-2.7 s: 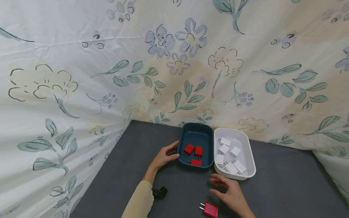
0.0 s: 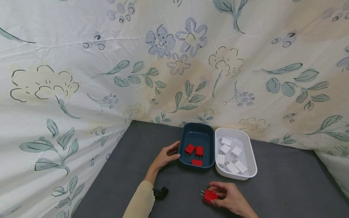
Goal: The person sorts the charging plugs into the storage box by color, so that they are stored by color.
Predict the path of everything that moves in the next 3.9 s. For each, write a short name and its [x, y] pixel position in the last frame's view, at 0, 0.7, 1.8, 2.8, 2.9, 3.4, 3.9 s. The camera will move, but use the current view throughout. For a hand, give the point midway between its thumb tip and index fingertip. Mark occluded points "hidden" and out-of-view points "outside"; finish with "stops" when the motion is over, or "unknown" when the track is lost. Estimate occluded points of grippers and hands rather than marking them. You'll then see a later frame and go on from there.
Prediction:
red charging plug: [211, 197] [211, 182] [211, 164] [211, 155] [211, 154] [210, 150] [209, 148]
right hand: [211, 194] [211, 180] [213, 162] [213, 152] [212, 152] [212, 148] [212, 145]

